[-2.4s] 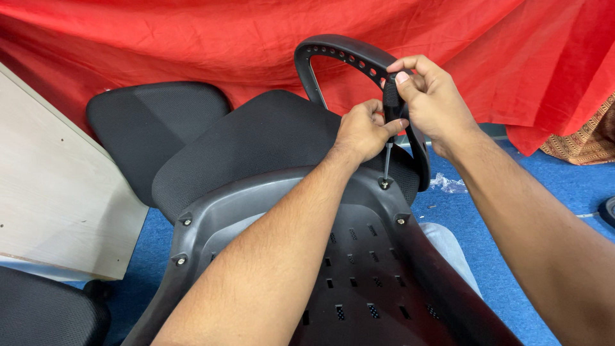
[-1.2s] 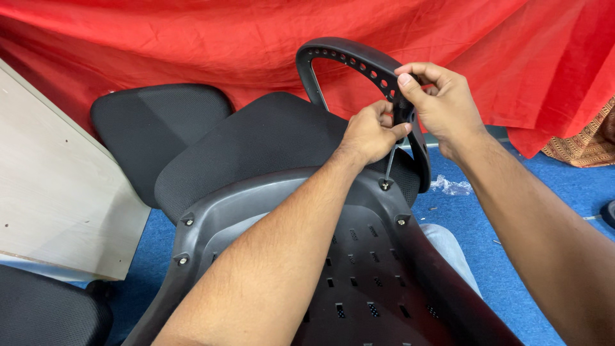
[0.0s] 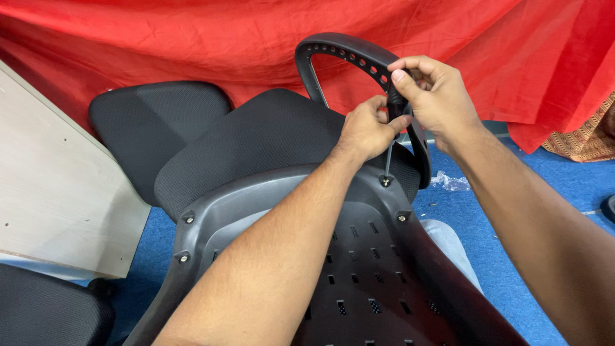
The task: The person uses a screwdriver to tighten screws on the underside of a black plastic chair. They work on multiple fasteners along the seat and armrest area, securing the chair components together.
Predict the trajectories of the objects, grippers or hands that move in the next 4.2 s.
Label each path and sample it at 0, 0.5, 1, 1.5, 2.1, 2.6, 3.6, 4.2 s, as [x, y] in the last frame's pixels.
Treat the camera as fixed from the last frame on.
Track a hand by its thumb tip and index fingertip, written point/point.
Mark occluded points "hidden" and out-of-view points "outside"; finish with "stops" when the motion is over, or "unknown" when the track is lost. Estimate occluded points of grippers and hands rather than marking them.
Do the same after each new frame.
left hand: [411, 122]/[395, 113] [410, 124]/[391, 116] [411, 125]/[388, 121] [408, 124]/[388, 123] [407, 123]/[392, 112] [407, 115]/[397, 99] [406, 118]/[395, 98] [415, 125]/[391, 112]
right hand: [394, 75]/[388, 69] [406, 70]/[397, 60] [390, 78]/[392, 70] [395, 75]/[386, 71] [394, 67]/[393, 66] [400, 69]/[394, 63] [397, 76]/[392, 65] [391, 77]/[389, 71]

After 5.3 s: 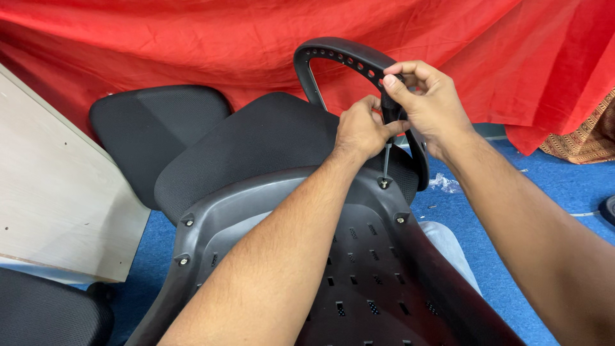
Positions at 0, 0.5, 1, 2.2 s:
left hand: [411, 129]/[384, 117] [405, 123]/[393, 101] [408, 125]/[392, 103] [412, 120]/[395, 107]

